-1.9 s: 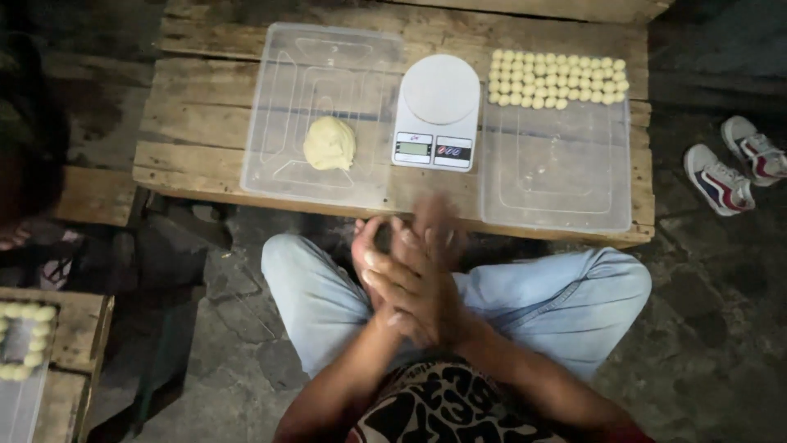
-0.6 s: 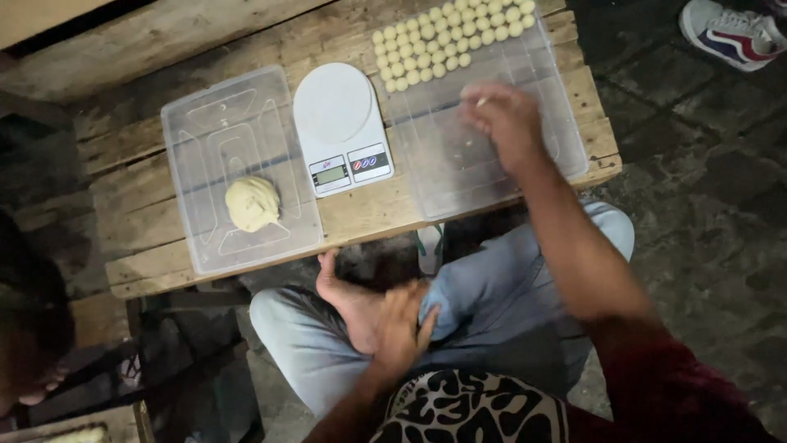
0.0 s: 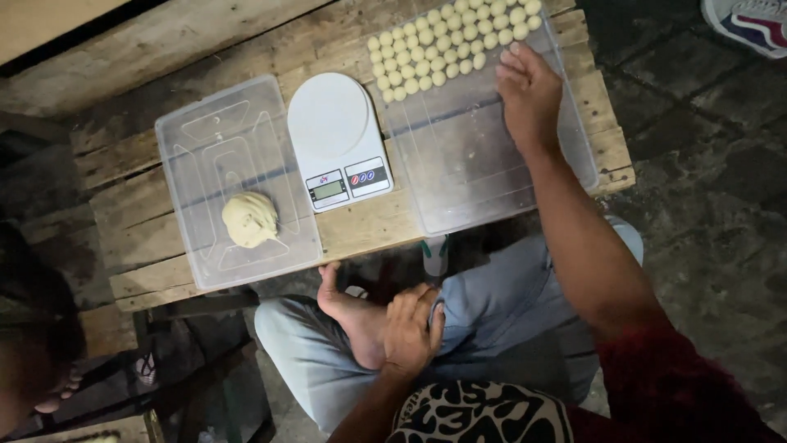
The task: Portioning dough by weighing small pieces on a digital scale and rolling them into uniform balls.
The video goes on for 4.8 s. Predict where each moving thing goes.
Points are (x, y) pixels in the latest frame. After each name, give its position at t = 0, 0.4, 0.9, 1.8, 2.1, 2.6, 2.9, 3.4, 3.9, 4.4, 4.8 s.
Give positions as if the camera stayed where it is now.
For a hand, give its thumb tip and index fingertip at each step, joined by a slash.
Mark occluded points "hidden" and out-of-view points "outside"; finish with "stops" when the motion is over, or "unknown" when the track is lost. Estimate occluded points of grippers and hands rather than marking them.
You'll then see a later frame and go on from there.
large lump of pale dough: (250, 219) (250, 219) (250, 219) (250, 219) (261, 213) (271, 203) (263, 211) (271, 207) (250, 212) (260, 193) (231, 217)
small rolled dough ball: (486, 76) (485, 55) stops
left hand: (442, 307)/(436, 289) (443, 307)/(437, 289) (439, 311)/(433, 305) (229, 218)/(181, 199) (300, 230)/(230, 189) (295, 213)/(258, 181) (284, 236)/(245, 177) (280, 227)/(267, 189) (264, 233)/(233, 188) (279, 198)/(245, 180) (236, 214)/(215, 202)
right hand: (502, 80)/(513, 46) (498, 80)/(506, 39) (509, 107)/(528, 64) (439, 259)/(459, 275) (422, 260)/(431, 262) (280, 274)/(270, 234) (297, 260)/(290, 220) (301, 256)/(295, 217) (303, 256)/(299, 216) (302, 253)/(298, 216) (296, 255)/(290, 220)

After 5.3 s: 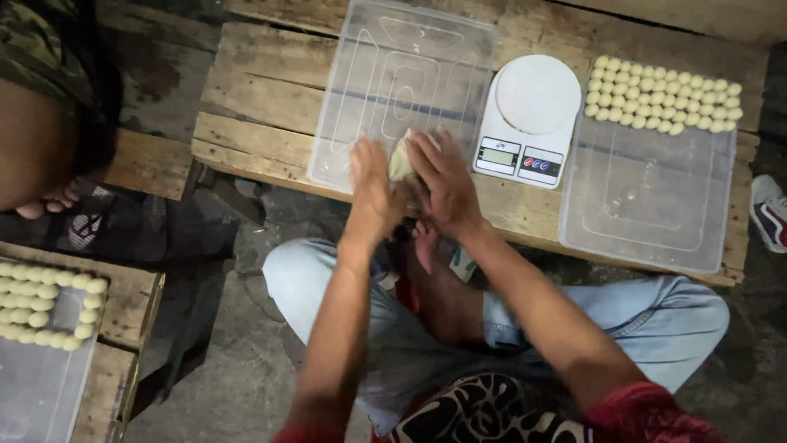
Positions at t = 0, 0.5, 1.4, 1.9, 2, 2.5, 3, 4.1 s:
large lump of pale dough: (403, 160) (381, 126) (378, 127) (381, 131) (396, 153) (387, 86) (400, 146) (421, 120)
left hand: (413, 185)/(382, 141) (455, 221)/(414, 186) (443, 230)/(425, 197) (443, 227)/(425, 194) (448, 232)/(425, 194) (462, 247)/(424, 185) (456, 235)/(431, 195) (458, 243)/(421, 180)
right hand: (405, 175)/(408, 140) (375, 101)/(387, 71) (357, 139)/(388, 86) (358, 149)/(375, 104) (354, 192)/(370, 143) (371, 67)/(401, 27) (354, 196)/(374, 144) (415, 126)/(426, 82)

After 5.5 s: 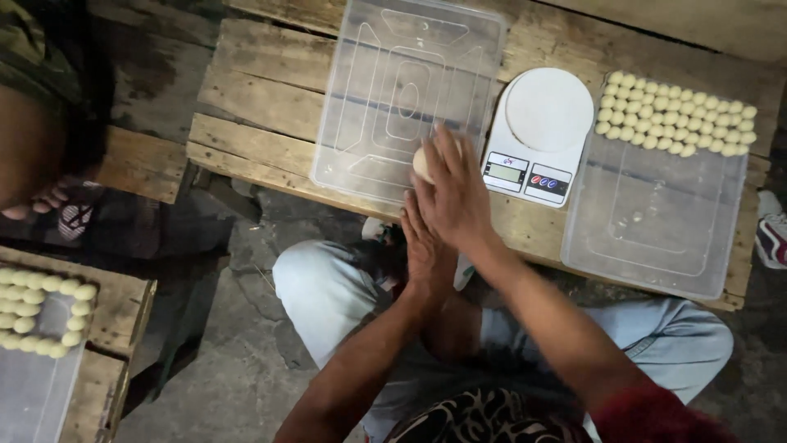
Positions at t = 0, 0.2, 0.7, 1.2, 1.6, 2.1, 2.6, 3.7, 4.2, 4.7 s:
large lump of pale dough: (429, 161) (441, 167) (410, 111) (429, 165) (402, 101) (422, 167) (398, 91) (423, 121) (432, 142) (413, 76)
left hand: (449, 230)/(439, 195) (450, 228)/(440, 194) (446, 225)/(439, 193) (465, 225)/(437, 195) (449, 226)/(446, 195) (451, 242)/(443, 214) (453, 239)/(444, 202) (445, 231)/(446, 200) (446, 229)/(441, 203) (448, 224)/(442, 197)
right hand: (417, 177)/(425, 146) (419, 194)/(427, 165) (389, 66)/(412, 27) (403, 188)/(407, 152) (382, 66)/(406, 20) (389, 208)/(400, 171) (379, 93)/(387, 55) (406, 114)/(412, 92) (417, 191)/(421, 155) (386, 96)/(404, 53)

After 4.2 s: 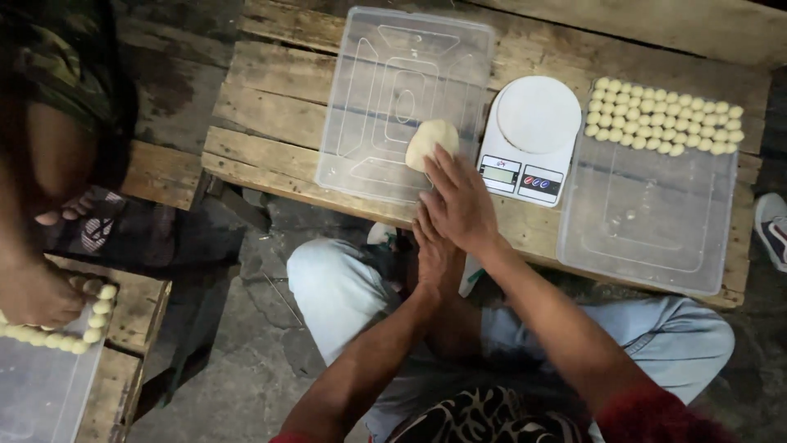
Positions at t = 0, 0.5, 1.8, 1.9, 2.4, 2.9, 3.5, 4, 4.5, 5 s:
large lump of pale dough: (432, 144) (412, 85) (401, 163) (411, 165) (388, 116) (437, 156) (407, 127) (422, 159) (396, 108) (441, 146)
left hand: (449, 228)/(444, 202) (452, 224)/(445, 197) (458, 228)/(448, 220) (461, 228)/(449, 217) (458, 226)/(448, 194) (451, 217)/(440, 193) (456, 216)/(446, 185) (453, 217)/(444, 192) (453, 214)/(447, 185) (451, 216)/(444, 186)
right hand: (419, 191)/(422, 157) (389, 105)/(403, 65) (385, 177)/(387, 137) (390, 201)/(397, 151) (363, 79)/(373, 41) (427, 152)/(427, 123) (388, 75)/(395, 65) (411, 179)/(418, 141) (381, 76)/(391, 54) (431, 148)/(451, 120)

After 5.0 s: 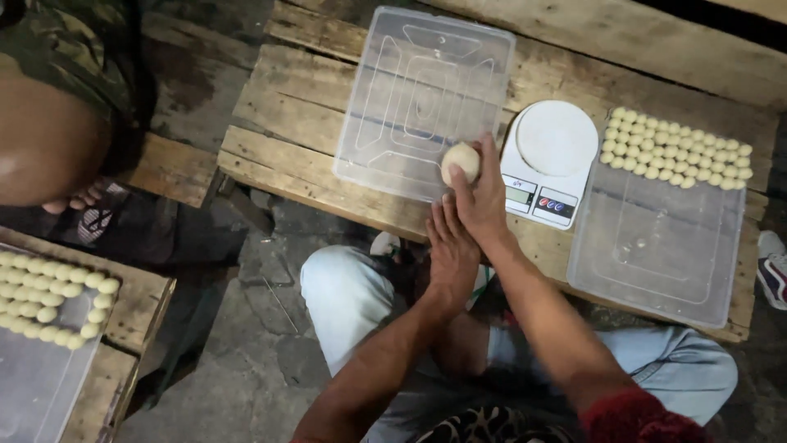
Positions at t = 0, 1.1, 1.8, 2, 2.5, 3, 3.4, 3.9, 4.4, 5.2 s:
large lump of pale dough: (460, 165) (443, 151) (439, 172) (436, 165) (428, 153) (446, 157) (516, 240) (501, 263) (490, 281) (430, 165)
left hand: (461, 234)/(456, 203) (463, 237)/(459, 209) (461, 220)/(436, 174) (461, 206)/(452, 146) (441, 136)/(427, 137) (459, 175)/(449, 142) (523, 258)/(512, 182) (516, 278)/(518, 261) (504, 250)/(477, 241) (410, 186)/(402, 165)
right hand: (450, 165)/(472, 140) (429, 164)/(438, 133) (472, 177)/(480, 160) (473, 235)/(476, 212) (457, 251)/(452, 237) (458, 248)/(460, 234) (529, 266)/(530, 208) (540, 289)/(545, 252) (547, 274)/(567, 233) (460, 239)/(462, 219)

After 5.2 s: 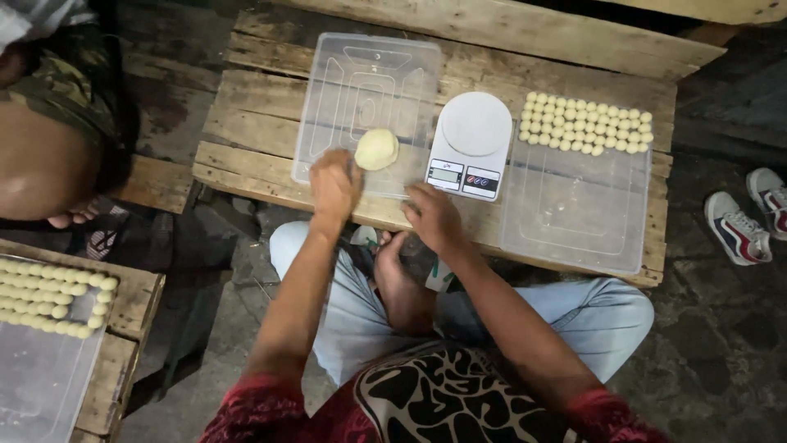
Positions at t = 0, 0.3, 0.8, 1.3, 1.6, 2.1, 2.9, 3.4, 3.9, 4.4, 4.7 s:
left hand: (359, 168)/(352, 151) (365, 196)/(359, 190) (363, 200)/(359, 195) (386, 179)/(369, 146) (394, 173)/(386, 145) (392, 172)/(395, 150) (394, 174)/(397, 151) (396, 174)/(397, 152) (395, 174)/(396, 151) stops
right hand: (404, 207)/(405, 191) (391, 208)/(393, 200) (397, 203)/(401, 200) (390, 158)/(402, 148) (388, 155)/(399, 144) (400, 161)/(407, 157) (488, 121)/(494, 118) (448, 147)/(451, 142) (400, 172)/(407, 165) (494, 124)/(492, 116) (493, 121)/(494, 121)

